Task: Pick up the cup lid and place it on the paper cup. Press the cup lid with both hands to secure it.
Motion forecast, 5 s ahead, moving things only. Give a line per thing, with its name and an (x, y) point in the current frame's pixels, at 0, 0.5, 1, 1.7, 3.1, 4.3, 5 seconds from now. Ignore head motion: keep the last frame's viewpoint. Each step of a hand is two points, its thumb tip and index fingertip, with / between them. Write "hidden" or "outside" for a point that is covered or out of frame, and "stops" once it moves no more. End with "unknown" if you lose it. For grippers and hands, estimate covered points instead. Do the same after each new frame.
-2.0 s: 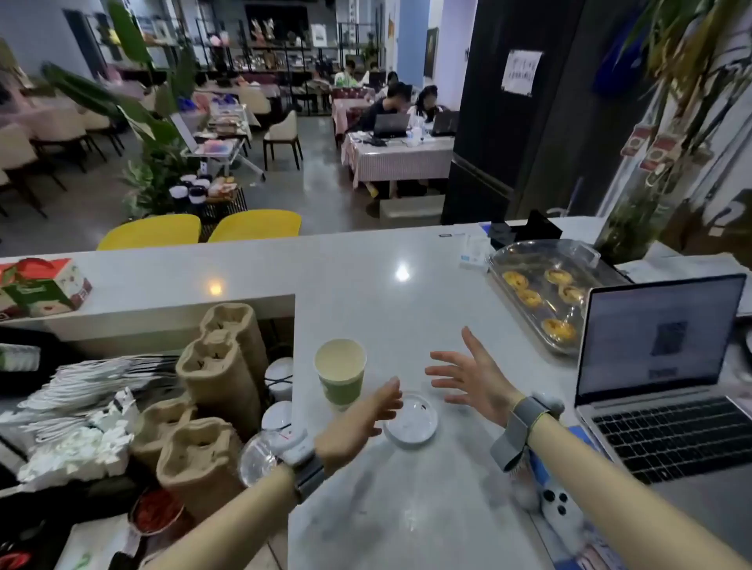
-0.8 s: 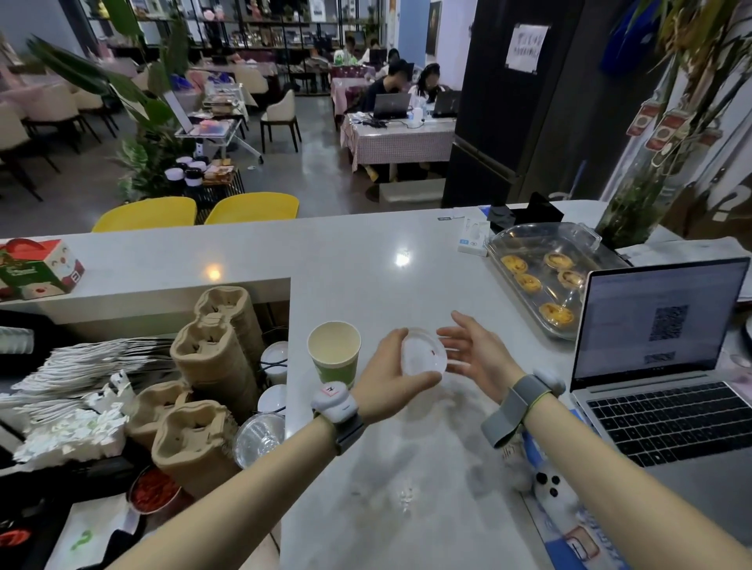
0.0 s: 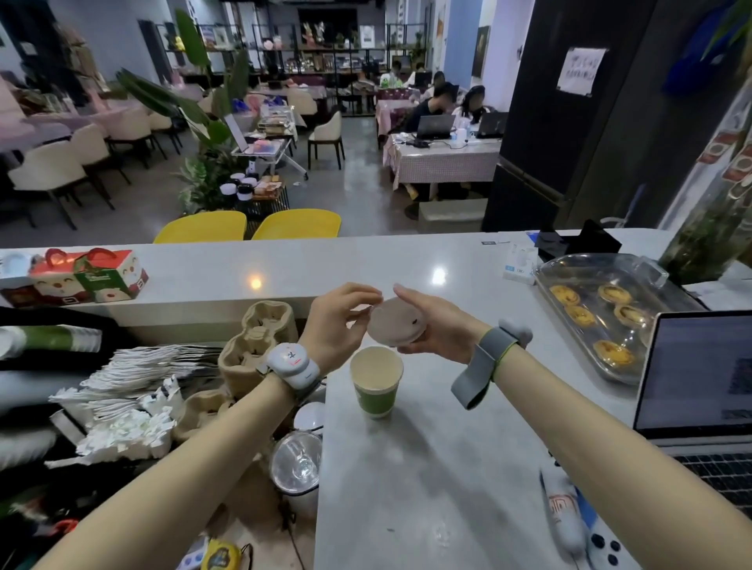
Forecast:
white plastic cup lid: (396, 322) (369, 315) (373, 338) (370, 364) (372, 364) (374, 360) (371, 355)
left hand: (364, 309)/(377, 298) (361, 323)/(349, 322) (366, 357)/(355, 327) (367, 386)/(362, 343) (366, 385)/(351, 348) (369, 382)/(356, 343) (370, 376)/(359, 337)
right hand: (389, 289)/(383, 310) (365, 317)/(371, 299) (362, 359)/(377, 301) (360, 390)/(367, 334) (367, 386)/(374, 344) (373, 381)/(374, 342) (374, 373)/(377, 334)

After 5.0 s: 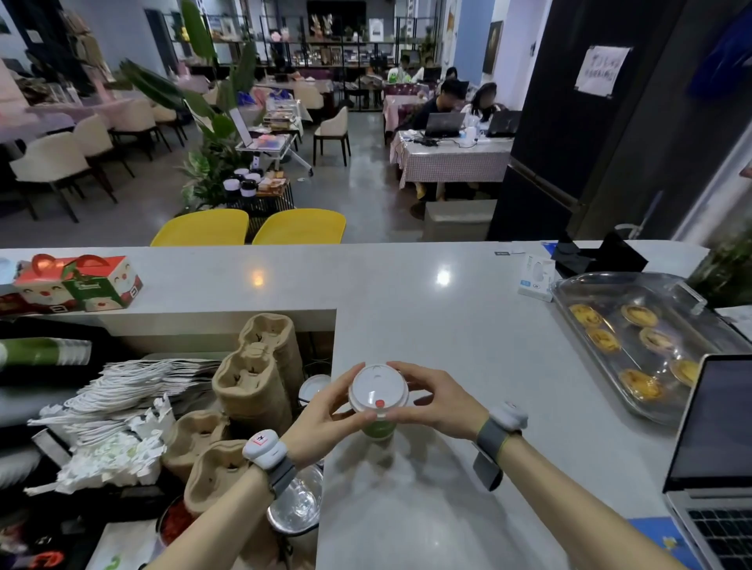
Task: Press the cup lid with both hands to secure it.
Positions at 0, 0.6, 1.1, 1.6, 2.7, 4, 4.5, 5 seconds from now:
white plastic cup lid: (378, 389) (379, 386) (375, 386) (372, 379) (369, 375) (372, 368) (374, 367) (375, 357)
green paper cup: (378, 418) (377, 417) (375, 414) (372, 409) (368, 404) (371, 395) (371, 394) (374, 389)
left hand: (377, 413)/(365, 365) (370, 409)/(362, 363) (373, 416)/(361, 365) (362, 407)/(351, 350) (353, 390)/(345, 358) (373, 390)/(358, 347) (372, 416)/(349, 361) (353, 365)/(370, 376)
right hand: (382, 411)/(385, 362) (384, 414)/(395, 356) (386, 408)/(388, 362) (385, 400)/(389, 356) (383, 393)/(391, 353) (379, 388)/(377, 347) (384, 395)/(393, 348) (392, 363)/(377, 350)

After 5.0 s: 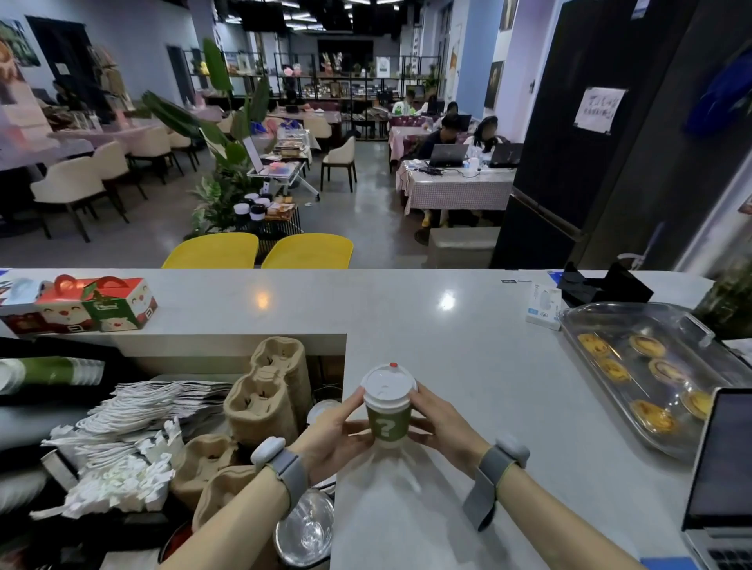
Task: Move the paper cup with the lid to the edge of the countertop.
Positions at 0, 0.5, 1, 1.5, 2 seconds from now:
white plastic cup lid: (389, 383) (385, 285) (372, 244) (373, 270) (372, 274)
green paper cup: (389, 416) (384, 318) (372, 269) (372, 291) (371, 293)
left hand: (368, 391)/(383, 403) (360, 292)/(374, 315) (355, 248)/(367, 264) (360, 272)/(368, 284) (360, 278)/(367, 282)
right hand: (406, 389)/(391, 377) (407, 295)/(392, 291) (388, 248)/(378, 251) (383, 273)/(375, 279) (382, 278)/(376, 279)

